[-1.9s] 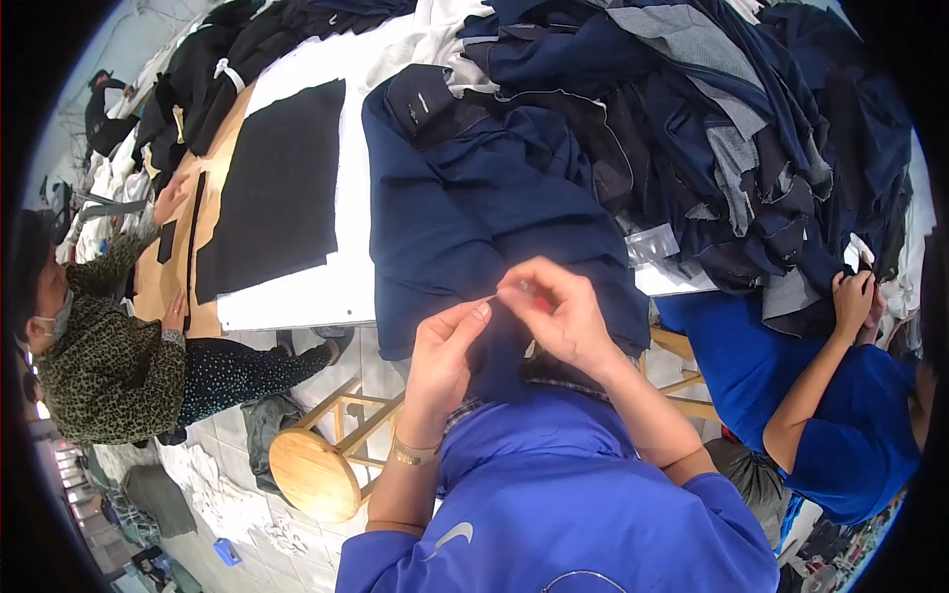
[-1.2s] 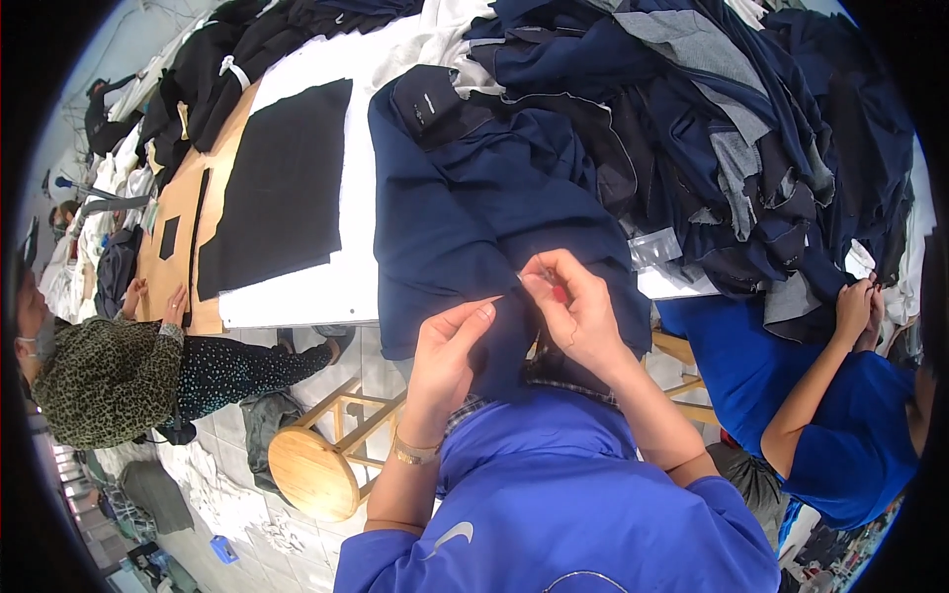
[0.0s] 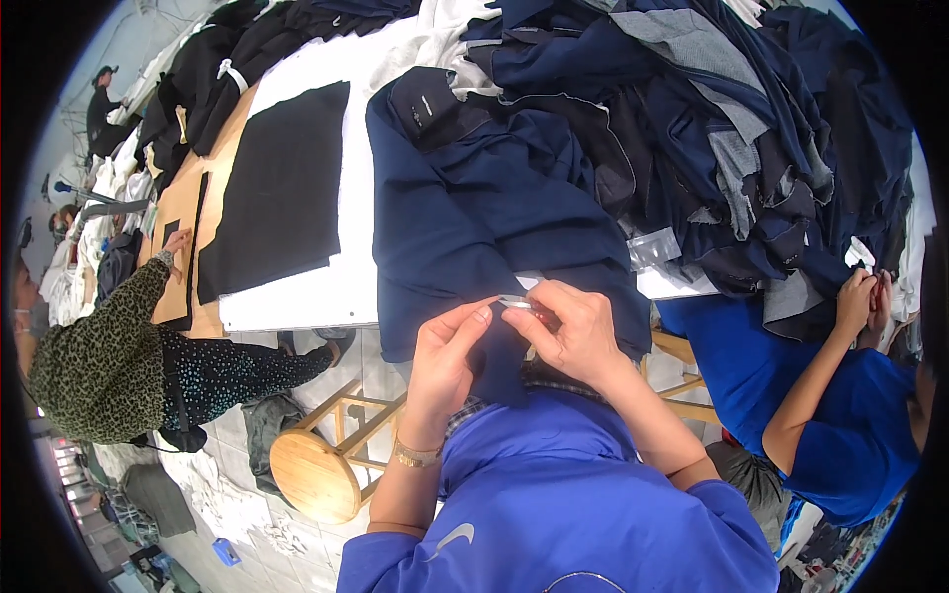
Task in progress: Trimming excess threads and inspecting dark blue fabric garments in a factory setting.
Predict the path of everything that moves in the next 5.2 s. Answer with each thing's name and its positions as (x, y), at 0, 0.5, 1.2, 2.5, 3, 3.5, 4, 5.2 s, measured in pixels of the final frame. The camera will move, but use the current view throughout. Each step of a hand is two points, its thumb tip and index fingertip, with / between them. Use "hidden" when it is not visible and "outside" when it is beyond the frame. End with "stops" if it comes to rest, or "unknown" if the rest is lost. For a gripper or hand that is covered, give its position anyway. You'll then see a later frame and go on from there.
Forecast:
red thread snips: (528, 305) (541, 300) (549, 298) (579, 288) (581, 285) (578, 288) (575, 288) (565, 296)
left hand: (483, 315)/(499, 299) (482, 313)/(500, 298) (489, 318)/(503, 297) (499, 321)/(487, 277) (499, 316)/(490, 279) (504, 317)/(487, 271) (502, 317)/(487, 273) (493, 311)/(483, 272)
right hand: (510, 314)/(538, 314) (505, 316)/(509, 289) (512, 309)/(524, 302) (543, 298)/(546, 307) (551, 294)/(553, 305) (550, 297)/(553, 309) (548, 294)/(550, 310) (527, 308)/(536, 292)

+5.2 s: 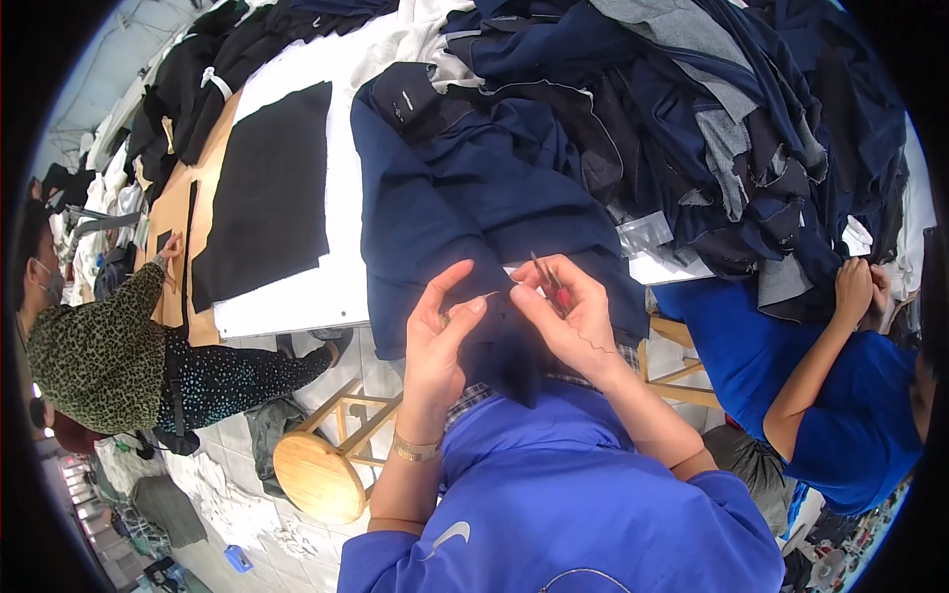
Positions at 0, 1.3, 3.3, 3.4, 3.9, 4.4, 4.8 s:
red thread snips: (552, 285) (551, 312) (545, 263) (545, 263) (526, 296) (521, 296) (515, 299)
left hand: (480, 303)/(468, 265) (478, 305)/(464, 263) (499, 307)/(505, 294) (498, 306)/(506, 292) (471, 296)/(484, 280) stops
right hand: (513, 298)/(523, 282) (520, 321)/(521, 321) (522, 285)/(526, 286) (522, 285)/(527, 285) (526, 299)/(506, 267) (518, 308)/(500, 271) (517, 308)/(498, 265)

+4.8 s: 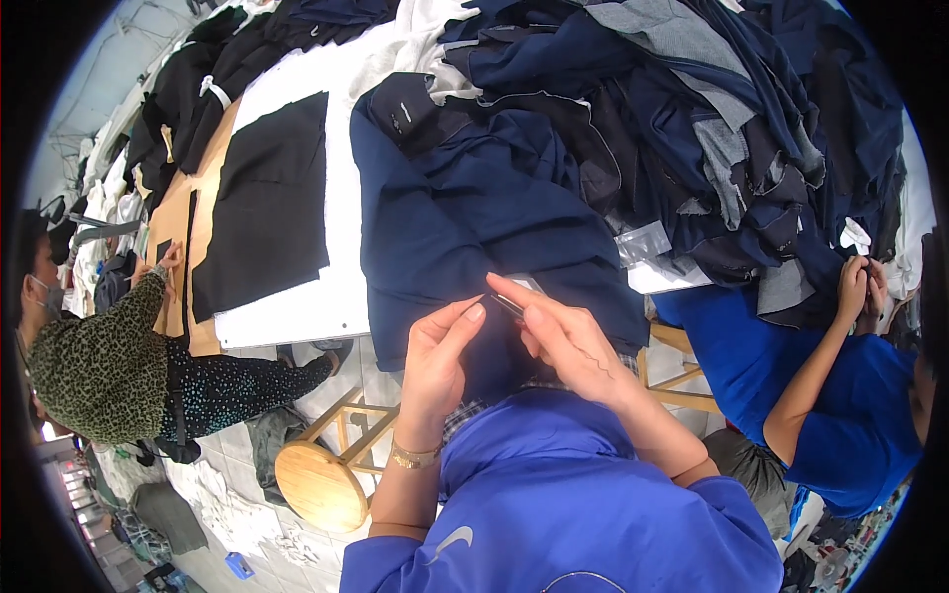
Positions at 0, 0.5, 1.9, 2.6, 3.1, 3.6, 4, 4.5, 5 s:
red thread snips: (517, 311) (533, 291) (548, 305) (547, 284) (533, 302) (558, 299) (557, 281) (575, 288) (596, 290)
left hand: (476, 313)/(490, 294) (477, 314)/(491, 295) (492, 314)/(504, 298) (489, 308)/(501, 288) (484, 309)/(499, 291) (489, 306)/(501, 288) (540, 343)/(524, 282) (534, 309)/(538, 295) (513, 287)/(518, 281)
right hand: (520, 320)/(501, 277) (537, 303)/(516, 262) (517, 300)/(520, 287) (536, 291)/(538, 287) (521, 305)/(539, 305) (523, 308)/(532, 302) (530, 288)/(526, 295) (551, 311)/(541, 307) (562, 288)/(563, 276)

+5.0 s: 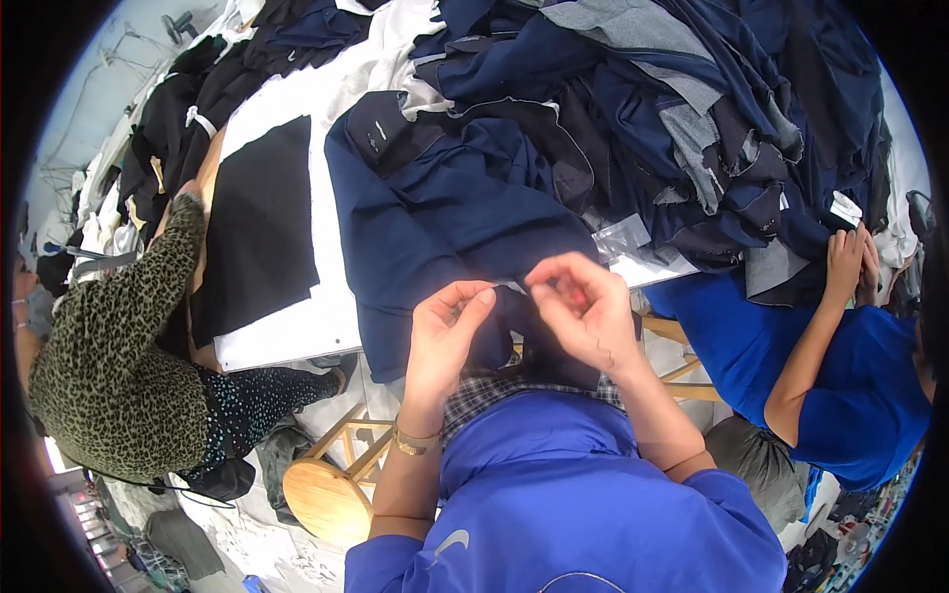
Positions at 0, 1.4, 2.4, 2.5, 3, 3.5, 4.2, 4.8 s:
navy blue garment: (466, 231) (405, 242) (436, 207) (444, 199) (442, 193) (443, 189) (447, 186) (439, 193)
red thread snips: (571, 292) (590, 233) (480, 232) (475, 227) (484, 230) (485, 224) (482, 221) (517, 199)
left hand: (491, 297)/(496, 291) (524, 276)/(511, 268) (453, 252)/(451, 246) (456, 248)/(453, 242) (469, 251)/(465, 248) (466, 249)/(459, 245) (463, 245)/(457, 240) (467, 227)/(467, 228)
right hand: (537, 293)/(537, 282) (562, 238)/(560, 233) (470, 238)/(469, 236) (466, 231)/(466, 231) (475, 235)/(470, 232) (473, 225)/(472, 220) (467, 222)/(466, 220) (490, 194)/(497, 198)

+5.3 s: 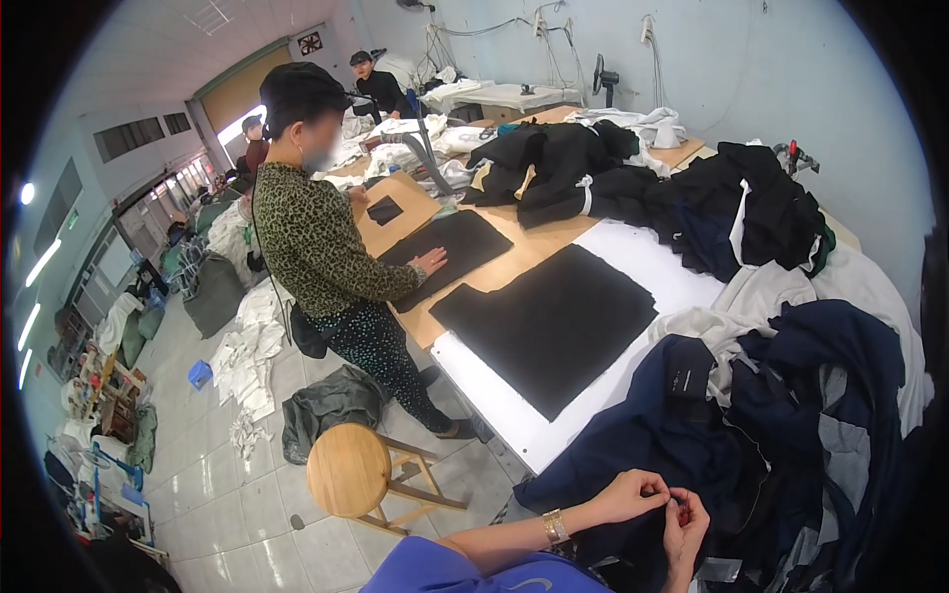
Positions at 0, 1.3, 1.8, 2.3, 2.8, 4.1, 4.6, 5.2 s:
navy blue garment: (670, 452) (673, 442) (668, 443) (669, 452) (668, 448) (671, 481) (675, 475) (643, 475)
red thread snips: (684, 513) (667, 494) (670, 496) (678, 503) (694, 512) (687, 529) (675, 524) (686, 506)
left hand: (665, 497)/(663, 497) (648, 486)/(644, 484) (650, 489)/(647, 485) (657, 497)/(657, 491) (672, 496)/(674, 498) (659, 504)/(666, 500) (656, 511)/(662, 505) (658, 500)/(659, 498)
right hand: (672, 499)/(675, 493) (656, 486)/(657, 482) (658, 492)/(657, 490) (665, 496)/(668, 492) (677, 500)/(679, 498) (678, 518)/(685, 513) (670, 518)/(678, 511) (673, 497)/(674, 493)

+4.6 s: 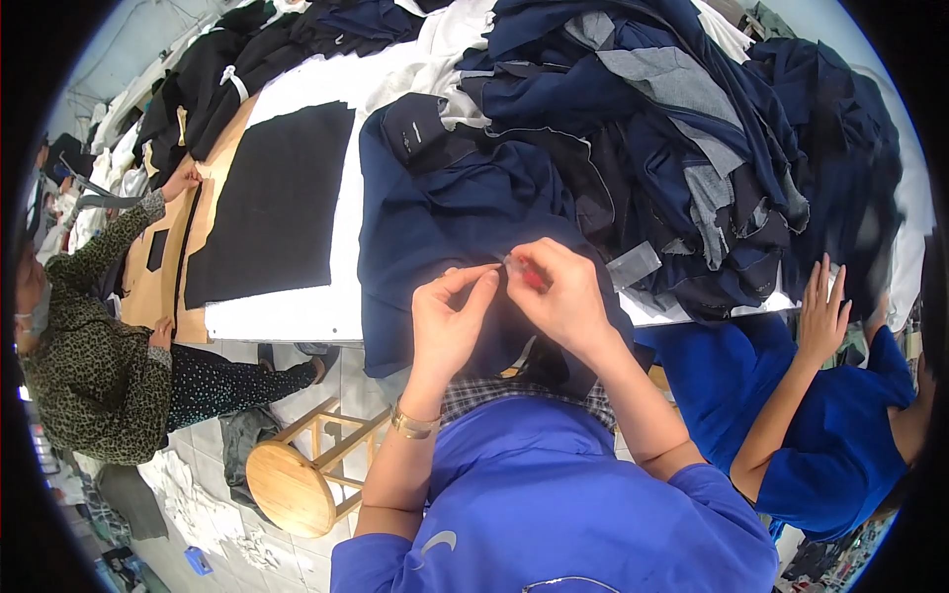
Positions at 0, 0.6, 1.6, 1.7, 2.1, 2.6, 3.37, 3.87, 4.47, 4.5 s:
navy blue garment: (474, 227) (446, 256) (447, 255) (448, 250) (457, 219) (464, 221) (463, 221) (466, 222) (467, 240) (465, 241)
red thread snips: (528, 273) (525, 245) (521, 235) (527, 235) (516, 249) (496, 276) (497, 273) (532, 248) (660, 256) (666, 263)
left hand: (493, 278)/(494, 266) (483, 265)/(486, 261) (473, 253)/(481, 259) (473, 254)/(482, 263) (432, 266)/(446, 263) (437, 270)/(453, 267) (450, 274)/(467, 276) (457, 277)/(466, 280) (326, 272)/(326, 276) (327, 264)/(316, 261)
right hand: (515, 270)/(516, 257) (501, 248)/(499, 244) (496, 241)/(496, 235) (499, 239)/(498, 234) (503, 259)/(499, 264) (481, 287)/(501, 270) (489, 282)/(508, 264) (499, 268)/(500, 275) (633, 248)/(628, 267) (639, 253)/(634, 270)

